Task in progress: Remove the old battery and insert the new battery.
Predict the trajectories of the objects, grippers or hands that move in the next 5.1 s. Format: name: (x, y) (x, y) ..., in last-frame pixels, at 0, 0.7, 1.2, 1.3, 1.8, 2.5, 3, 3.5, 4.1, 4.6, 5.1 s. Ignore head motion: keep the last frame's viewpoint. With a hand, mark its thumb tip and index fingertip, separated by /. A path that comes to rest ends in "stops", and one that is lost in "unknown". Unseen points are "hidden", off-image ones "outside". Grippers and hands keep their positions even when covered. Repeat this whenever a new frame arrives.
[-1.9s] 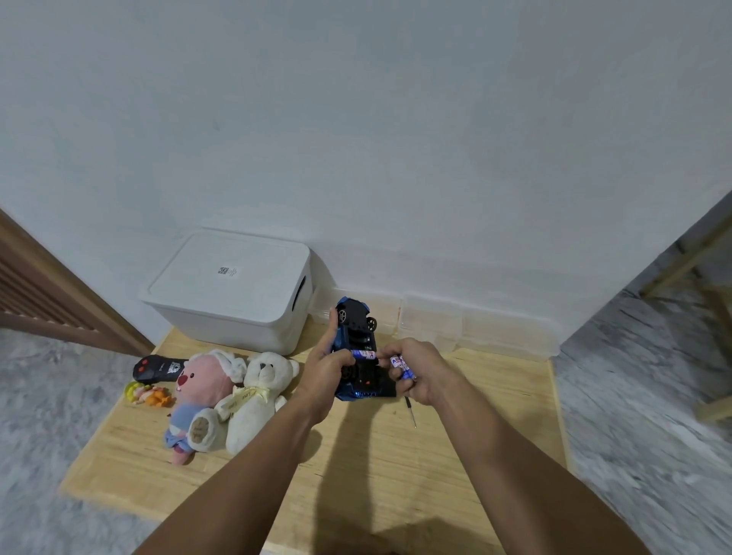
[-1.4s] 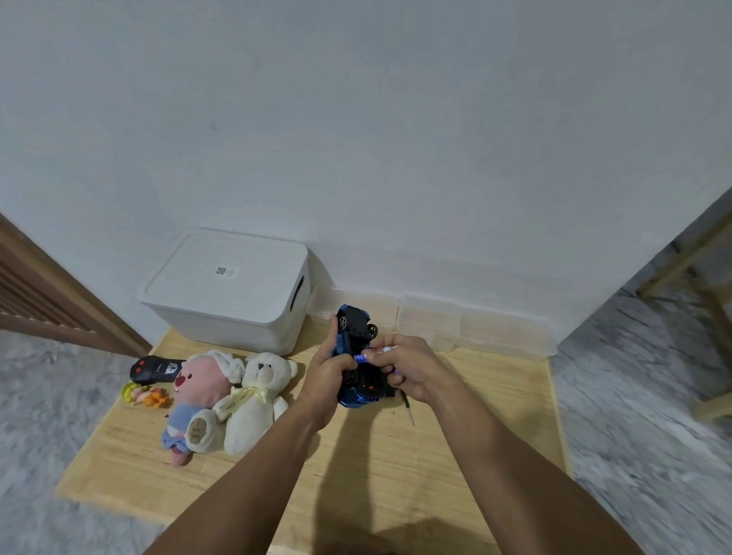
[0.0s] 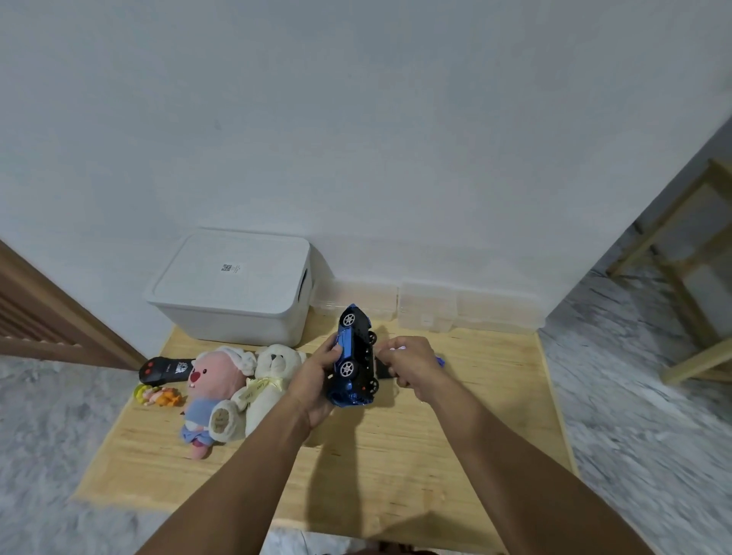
blue toy car: (353, 356) (362, 398) (362, 405) (360, 406) (352, 400) stops
bunch of blue batteries: (399, 349) (423, 392) (443, 427) (446, 422) (497, 395) (534, 349) (527, 345) (522, 338) (478, 312) stops
left hand: (342, 350)/(353, 334) (378, 403)/(357, 378) (390, 415)/(357, 384) (392, 409)/(363, 378) (449, 376)/(438, 363) (484, 314)/(482, 321) (486, 299)/(475, 320) (484, 284)/(478, 305) (485, 280)/(469, 302) (490, 317)/(471, 298) (484, 347)/(472, 314)
right hand: (379, 353)/(376, 353) (413, 392)/(407, 384) (431, 416)/(427, 407) (431, 415)/(427, 404) (498, 381)/(487, 370) (541, 340)/(534, 336) (535, 331)/(529, 327) (532, 324)/(526, 317) (532, 311)/(527, 309) (535, 317)/(546, 317) (534, 318)/(544, 311)

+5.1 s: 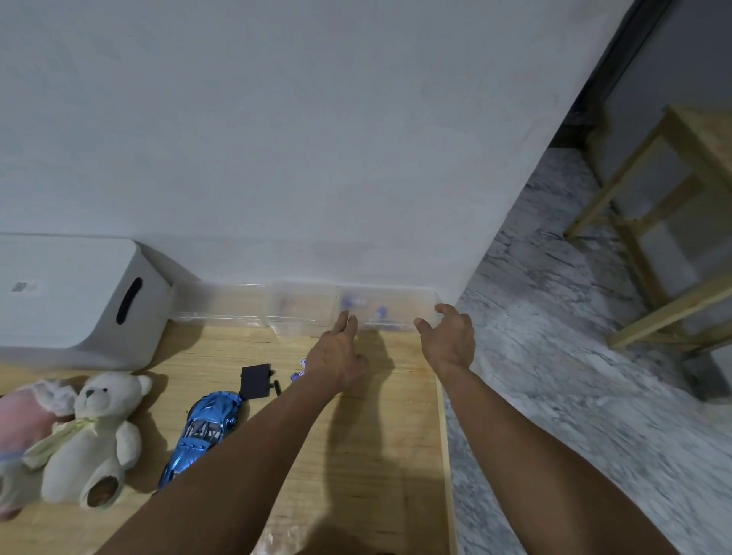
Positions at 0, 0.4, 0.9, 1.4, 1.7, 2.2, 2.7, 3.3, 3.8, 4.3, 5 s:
blue toy car: (202, 434) (202, 434) (202, 434) (225, 441) (219, 437) (210, 423) (207, 386) (246, 364) (245, 359) (245, 364) (241, 385)
blue and white AA battery: (296, 375) (296, 375) (296, 375) (296, 375) (296, 375) (289, 396) (280, 357) (240, 346) (237, 342) (236, 351) (234, 372)
left hand: (358, 358)/(352, 317) (356, 361)/(354, 317) (340, 355)/(344, 333) (245, 408)/(216, 379) (233, 457)/(190, 418) (215, 434)/(188, 410) (195, 381)/(219, 373) (229, 375)/(220, 330) (231, 377)/(220, 321) (230, 386)/(220, 329) (217, 408)/(217, 349)
right hand: (419, 318)/(436, 307) (422, 320)/(422, 315) (407, 330)/(408, 321) (327, 383)/(317, 385) (296, 389)/(297, 382) (300, 396)/(292, 381) (276, 361)/(283, 349) (236, 346)/(253, 342) (249, 342)/(249, 339) (255, 358)/(248, 345) (322, 359)/(321, 355)

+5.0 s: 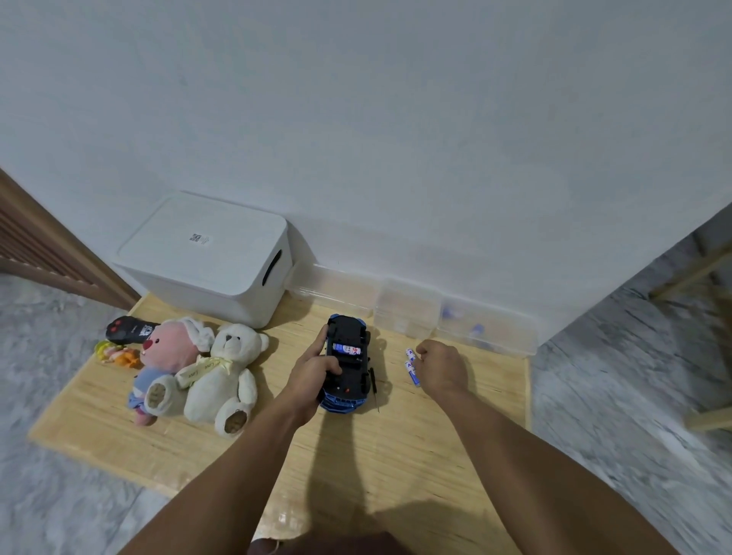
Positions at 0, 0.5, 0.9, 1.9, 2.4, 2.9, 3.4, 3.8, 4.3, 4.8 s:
blue toy car: (345, 363) (348, 363) (343, 372) (348, 360) (351, 358) (353, 357) (348, 360) (344, 364) (328, 361) (334, 361)
blue and white AA battery: (347, 349) (349, 350) (343, 359) (345, 345) (357, 344) (356, 345) (353, 348) (347, 350) (328, 346) (334, 346)
blue and white AA battery: (411, 357) (418, 352) (402, 364) (353, 353) (356, 351) (356, 355) (352, 357) (347, 360) (328, 355) (334, 354)
blue and white AA battery: (413, 374) (413, 374) (413, 374) (413, 374) (413, 374) (413, 374) (413, 374) (413, 374) (378, 386) (367, 360)
left hand: (333, 377)/(337, 325) (335, 377)/(338, 328) (330, 387)/(333, 337) (339, 372)/(343, 324) (345, 340)/(344, 319) (347, 346)/(342, 321) (341, 343)/(336, 324) (335, 342)/(332, 330) (314, 375)/(315, 331) (319, 376)/(322, 331)
right hand: (420, 358)/(417, 354) (416, 357)/(413, 341) (402, 366)/(399, 353) (356, 349)/(351, 348) (362, 357)/(378, 336) (364, 360)/(375, 343) (357, 351)/(373, 346) (355, 344)/(364, 348) (387, 383)/(386, 372) (384, 349)/(379, 342)

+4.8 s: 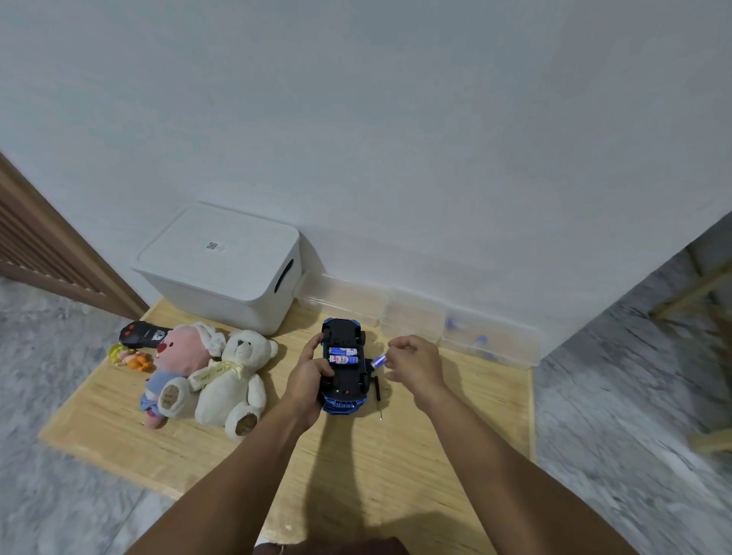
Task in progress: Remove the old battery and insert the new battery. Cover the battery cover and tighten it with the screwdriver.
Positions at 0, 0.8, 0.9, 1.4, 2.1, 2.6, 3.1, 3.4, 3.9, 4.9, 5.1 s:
blue toy car: (343, 366) (346, 355) (346, 354) (349, 350) (315, 375) (305, 368) (312, 354) (322, 347) stops
black battery cover: (369, 370) (369, 370) (369, 370) (369, 370) (369, 370) (354, 364) (329, 324) (320, 334) (315, 331) (322, 337) (325, 337)
blue and white AA battery: (343, 351) (345, 341) (346, 341) (351, 339) (315, 360) (303, 355) (314, 341) hidden hidden hidden hidden
blue and white AA battery: (343, 359) (345, 349) (346, 348) (349, 347) (315, 369) (303, 363) (314, 348) hidden hidden hidden hidden
blue and white AA battery: (380, 360) (349, 357) (348, 356) (353, 356) (317, 377) (304, 369) (311, 356) hidden hidden hidden hidden
left hand: (328, 380)/(332, 336) (333, 368)/(333, 326) (337, 364)/(334, 325) (347, 356)/(337, 318) (308, 380)/(303, 344) (292, 375)/(294, 339) (296, 360)/(303, 325) (301, 352)/(312, 317) (297, 348)/(313, 312) (303, 347)/(314, 313) (304, 346)/(317, 311)
right hand: (392, 355)/(388, 348) (360, 355)/(360, 354) (360, 354)/(360, 354) (357, 360)/(371, 354) (378, 374)/(384, 370) (352, 372)/(364, 350) (332, 323)/(339, 303) (330, 325)/(318, 316) (326, 322)/(321, 315) (342, 331)/(326, 323) (344, 329)/(329, 322)

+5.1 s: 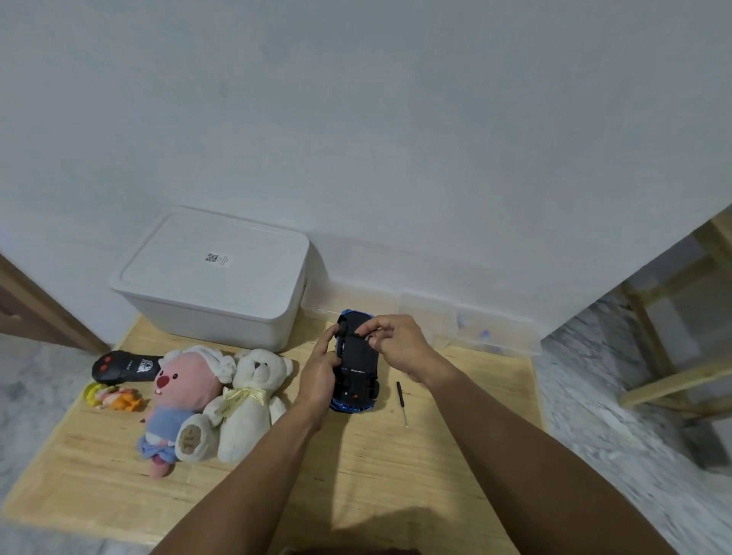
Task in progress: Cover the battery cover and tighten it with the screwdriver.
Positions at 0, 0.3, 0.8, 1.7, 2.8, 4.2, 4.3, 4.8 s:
blue toy car: (355, 362) (357, 358) (349, 361) (350, 353) (344, 362) (354, 375) (354, 376) (362, 375)
black battery cover: (360, 351) (363, 349) (365, 353) (354, 344) (347, 359) (356, 372) (356, 373) (365, 370)
small black screwdriver: (401, 400) (401, 400) (401, 400) (401, 400) (401, 400) (401, 404) (405, 400) (397, 357)
left hand: (336, 363)/(344, 325) (338, 362)/(348, 323) (335, 360)/(339, 325) (331, 353)/(340, 317) (340, 354)/(328, 329) (350, 366)/(330, 337) (351, 366)/(331, 337) (357, 373)/(348, 335)
right hand: (373, 340)/(358, 335) (373, 342)/(365, 335) (380, 349)/(359, 332) (366, 336)/(351, 327) (401, 390)/(407, 383) (405, 406)/(396, 406) (408, 403)/(398, 403) (379, 353)/(377, 357)

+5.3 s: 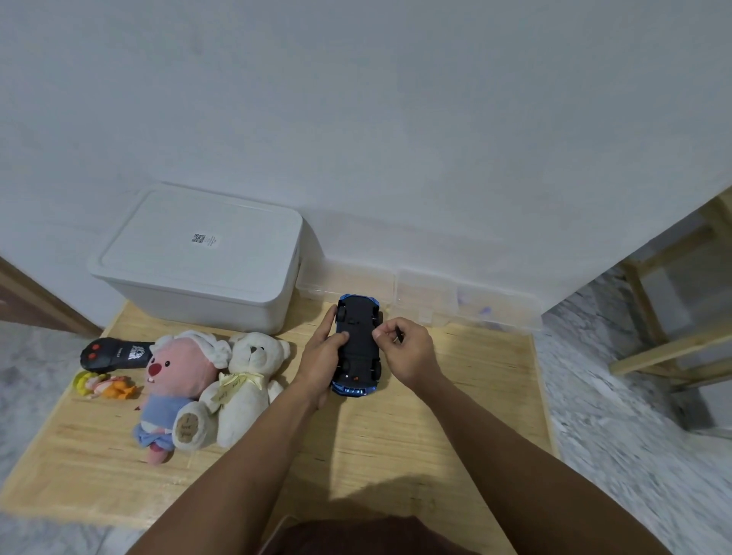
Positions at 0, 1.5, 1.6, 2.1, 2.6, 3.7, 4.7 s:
small black screwdriver: (399, 334) (389, 331) (388, 332) (385, 333) (401, 294) (389, 297) (380, 295)
left hand: (347, 334)/(341, 303) (353, 325)/(344, 293) (352, 325)/(343, 293) (350, 325)/(341, 295) (360, 323)/(342, 295) (358, 326)/(350, 295) (355, 327)/(341, 295)
right hand: (377, 331)/(378, 335) (376, 326)/(369, 316) (376, 329)/(369, 316) (375, 329)/(366, 316) (399, 294)/(387, 285) (383, 297)/(382, 287) (385, 293)/(378, 277)

